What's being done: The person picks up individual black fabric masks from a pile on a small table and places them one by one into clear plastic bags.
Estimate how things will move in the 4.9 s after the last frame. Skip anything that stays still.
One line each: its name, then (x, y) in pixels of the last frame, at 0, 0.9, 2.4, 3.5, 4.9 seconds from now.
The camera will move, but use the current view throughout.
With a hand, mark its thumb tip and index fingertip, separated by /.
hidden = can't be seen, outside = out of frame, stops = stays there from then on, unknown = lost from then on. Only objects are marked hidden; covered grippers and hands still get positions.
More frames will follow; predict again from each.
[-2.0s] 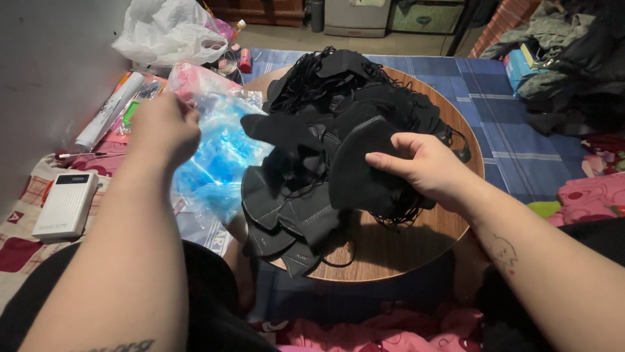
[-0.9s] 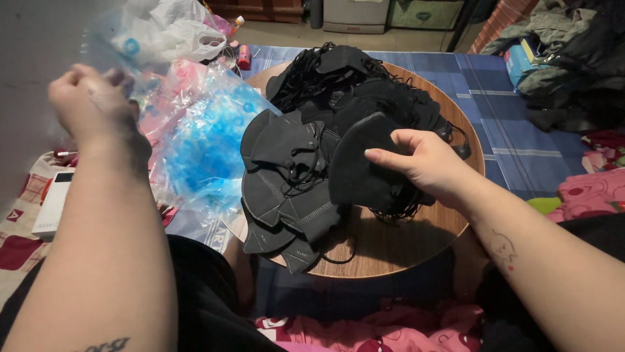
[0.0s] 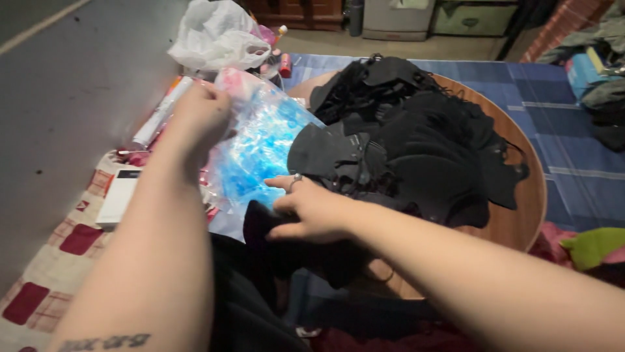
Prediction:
stack of black masks: (273, 235) (278, 242) (280, 248) (429, 190) (440, 175)
clear plastic bag: (249, 132) (207, 84) hidden (364, 143) (328, 130)
left hand: (219, 94)/(235, 107) (152, 87)/(170, 70) unknown
right hand: (274, 238)/(290, 220) (273, 244)/(285, 226) (274, 251)/(284, 231) (414, 173)/(420, 176) (441, 184)/(462, 188)

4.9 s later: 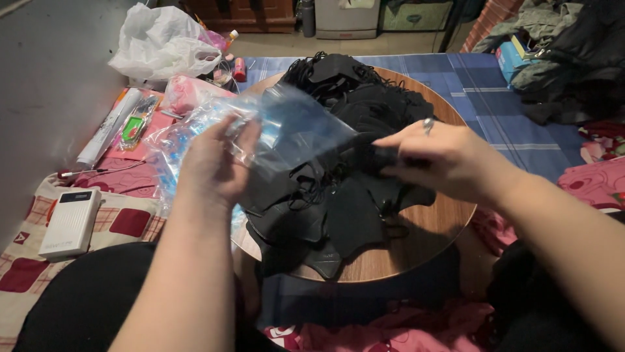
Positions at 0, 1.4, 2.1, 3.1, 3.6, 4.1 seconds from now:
stack of black masks: (389, 161) (388, 193) (378, 204) (361, 164) (358, 172) (301, 128)
clear plastic bag: (283, 129) (337, 119) (315, 137) (359, 160) (371, 170) (313, 109)
left hand: (233, 119)/(242, 114) (354, 161)/(355, 162) (366, 173)/(353, 193) (335, 144)/(323, 154) (364, 158)/(354, 170) (286, 117)/(301, 120)
right hand: (391, 169)/(409, 171) (367, 184)/(385, 185) (358, 172)/(357, 157) (372, 164)/(365, 135) (365, 179)/(364, 157) (411, 105)/(386, 131)

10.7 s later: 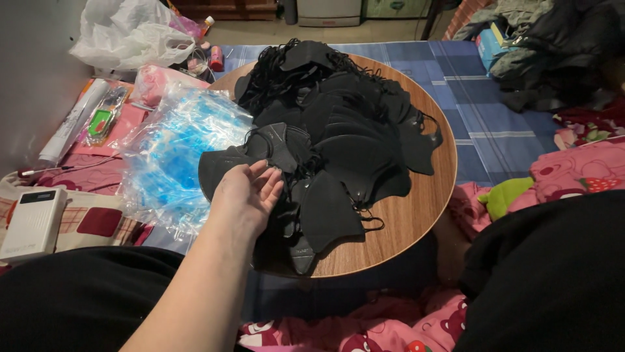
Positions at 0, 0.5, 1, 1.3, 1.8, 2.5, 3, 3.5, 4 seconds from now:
black fabric mask: (363, 164) (363, 164) (363, 164) (363, 164) (361, 155) (366, 171) (370, 167) (375, 121) (326, 204)
left hand: (244, 171)/(264, 166) (244, 169)/(265, 162) (254, 165)/(275, 158) (259, 162)/(280, 156) (274, 160)/(294, 162) (270, 159)/(290, 168) (276, 161)/(295, 170) (277, 167)/(296, 170) (320, 157)/(324, 169)

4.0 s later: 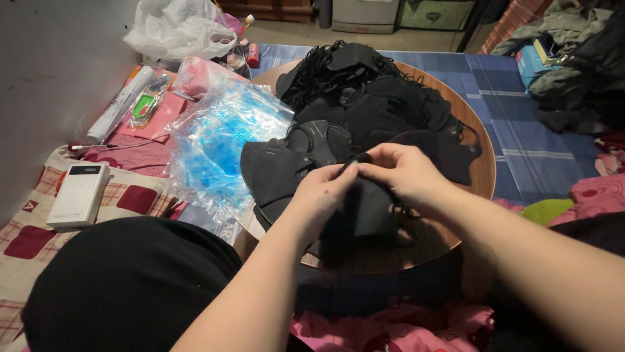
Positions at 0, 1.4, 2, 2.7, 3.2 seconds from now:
black fabric mask: (359, 203) (305, 163) (330, 180) (371, 188) (375, 189)
black fabric mask: (369, 231) (301, 155) (335, 173) (375, 186) (379, 187)
black fabric mask: hidden (382, 150) (383, 159) (377, 183) (380, 186)
left hand: (359, 157)/(358, 170) (268, 139)/(272, 145) (322, 143)/(326, 150) (350, 150)/(363, 155) (361, 144)/(372, 155)
right hand: (354, 172)/(357, 164) (404, 152)/(400, 152) (400, 145)/(393, 139) (370, 170)/(378, 153) (372, 168)/(380, 155)

